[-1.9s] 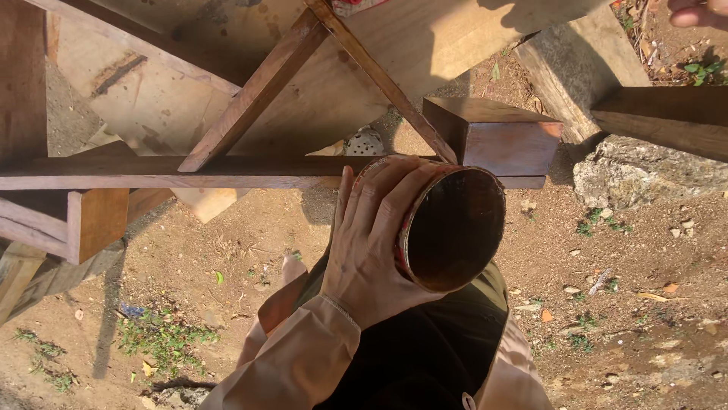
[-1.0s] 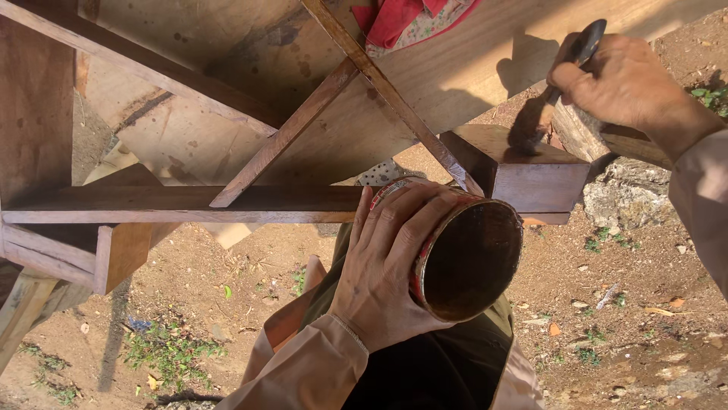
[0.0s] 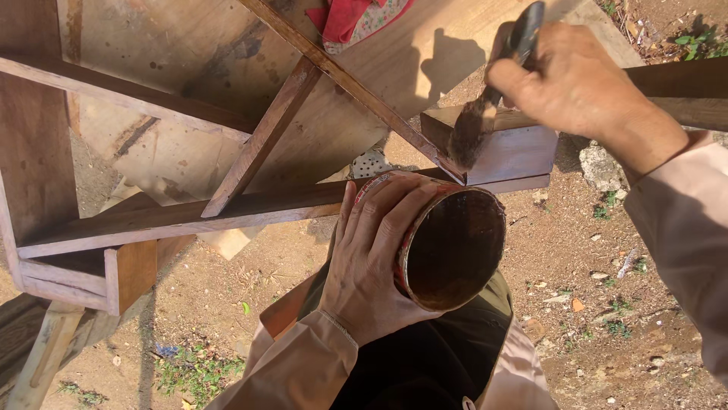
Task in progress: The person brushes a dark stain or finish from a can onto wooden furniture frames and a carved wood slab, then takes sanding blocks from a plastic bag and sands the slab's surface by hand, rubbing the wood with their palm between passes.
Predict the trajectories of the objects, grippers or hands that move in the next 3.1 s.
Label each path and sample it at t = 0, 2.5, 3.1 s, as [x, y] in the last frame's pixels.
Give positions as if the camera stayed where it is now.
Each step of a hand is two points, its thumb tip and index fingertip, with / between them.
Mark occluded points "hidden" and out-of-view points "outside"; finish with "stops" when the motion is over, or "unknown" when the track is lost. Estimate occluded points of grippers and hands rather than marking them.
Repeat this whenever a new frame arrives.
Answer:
red and white tin can: [438, 241] outside outside
dark-handled paintbrush: [493, 93] [644, 155] [642, 213]
left hand: [468, 287]/[434, 187] outside/[558, 386] outside
right hand: [499, 73]/[526, 97] [724, 146]/[702, 157] [673, 217]/[661, 227]

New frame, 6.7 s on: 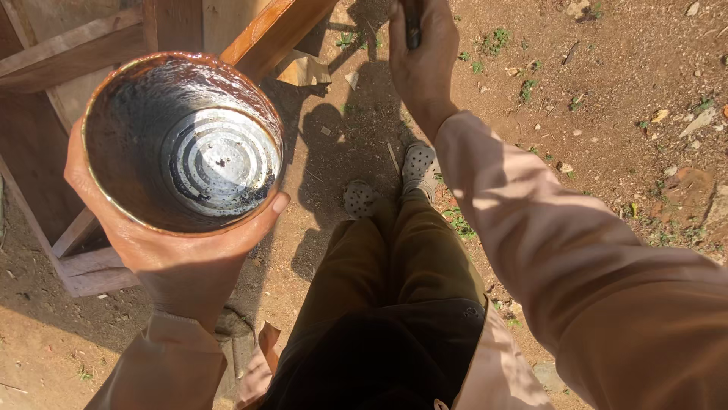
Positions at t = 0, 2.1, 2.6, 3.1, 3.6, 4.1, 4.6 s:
red and white tin can: hidden [88, 356] [86, 376] [72, 376] [51, 395] [40, 408] [53, 405]
dark-handled paintbrush: [412, 20] hidden hidden [242, 116] [188, 245] [119, 122] [123, 146]

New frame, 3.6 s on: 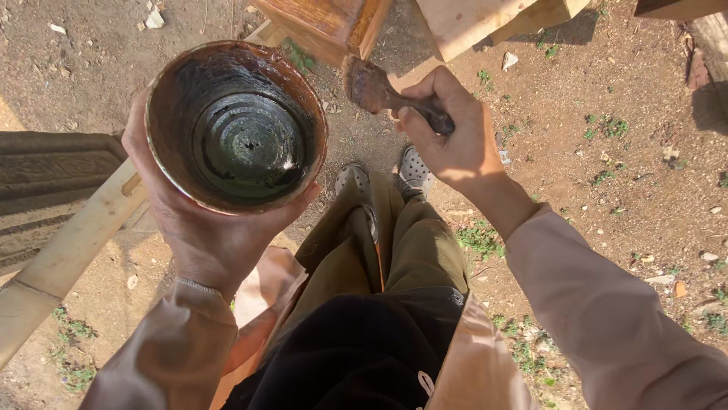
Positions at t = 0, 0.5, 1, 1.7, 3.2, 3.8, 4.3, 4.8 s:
red and white tin can: [237, 128] [264, 135] [255, 142] [180, 186] [32, 28] outside outside outside
dark-handled paintbrush: [395, 99] outside outside outside [465, 13] outside outside outside
left hand: [317, 184]/[163, 100] [351, 173]/[190, 97] [342, 170]/[166, 135] [263, 222]/[89, 168] [143, 109]/outside [74, 2]/outside [120, 69]/outside [124, 100]/outside
right hand: [412, 106]/[418, 100] outside outside outside [475, 1]/[478, 3] outside outside outside

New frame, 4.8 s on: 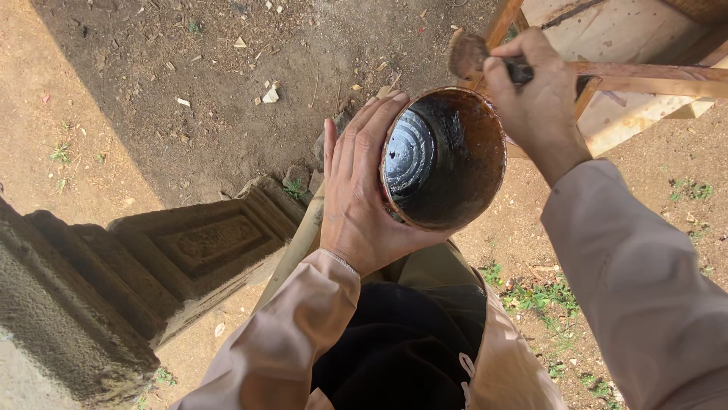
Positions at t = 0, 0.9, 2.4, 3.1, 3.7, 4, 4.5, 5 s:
red and white tin can: [441, 159] [396, 130] outside outside outside outside outside outside
dark-handled paintbrush: [489, 63] outside outside outside outside outside outside outside
left hand: [458, 223]/[398, 102] [432, 189]/[339, 85] [507, 60]/outside outside outside outside outside outside
right hand: [505, 69]/[512, 67] outside outside outside outside outside outside outside

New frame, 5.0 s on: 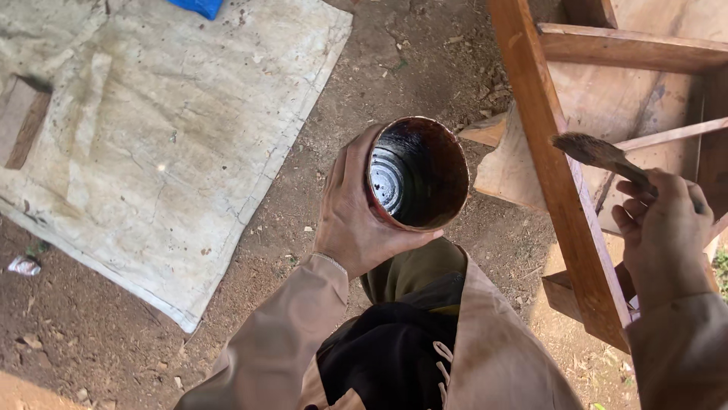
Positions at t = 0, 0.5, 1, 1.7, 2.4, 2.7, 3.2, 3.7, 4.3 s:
red and white tin can: [415, 174] [472, 30] outside outside outside outside outside outside outside
dark-handled paintbrush: [623, 167] [583, 133] [648, 3] outside outside outside outside outside outside
left hand: [438, 230]/[385, 124] [483, 102]/outside outside outside outside outside outside outside outside
right hand: [656, 171]/[655, 175] [598, 132]/[597, 138] [700, 4]/[680, 18] outside outside outside outside outside outside

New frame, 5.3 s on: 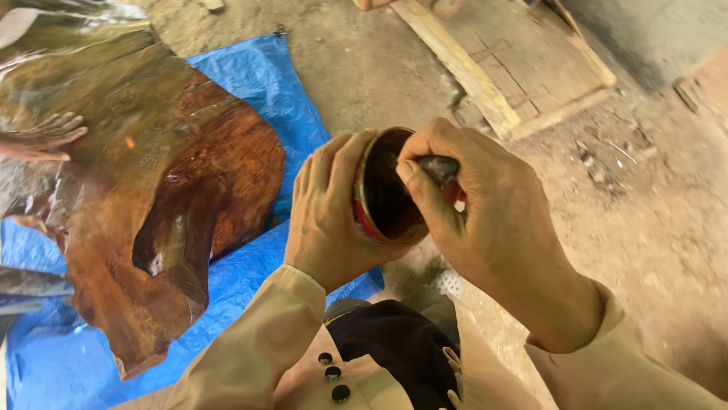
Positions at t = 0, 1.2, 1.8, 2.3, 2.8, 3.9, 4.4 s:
red and white tin can: [389, 188] outside outside outside outside outside outside
dark-handled paintbrush: [421, 177] outside outside outside outside outside outside
left hand: [418, 224]/[372, 130] outside outside outside [356, 90]/[363, 104] [191, 78]/[164, 106] [203, 73]/[171, 96]
right hand: [406, 168]/[413, 162] [500, 5]/outside outside outside outside outside outside

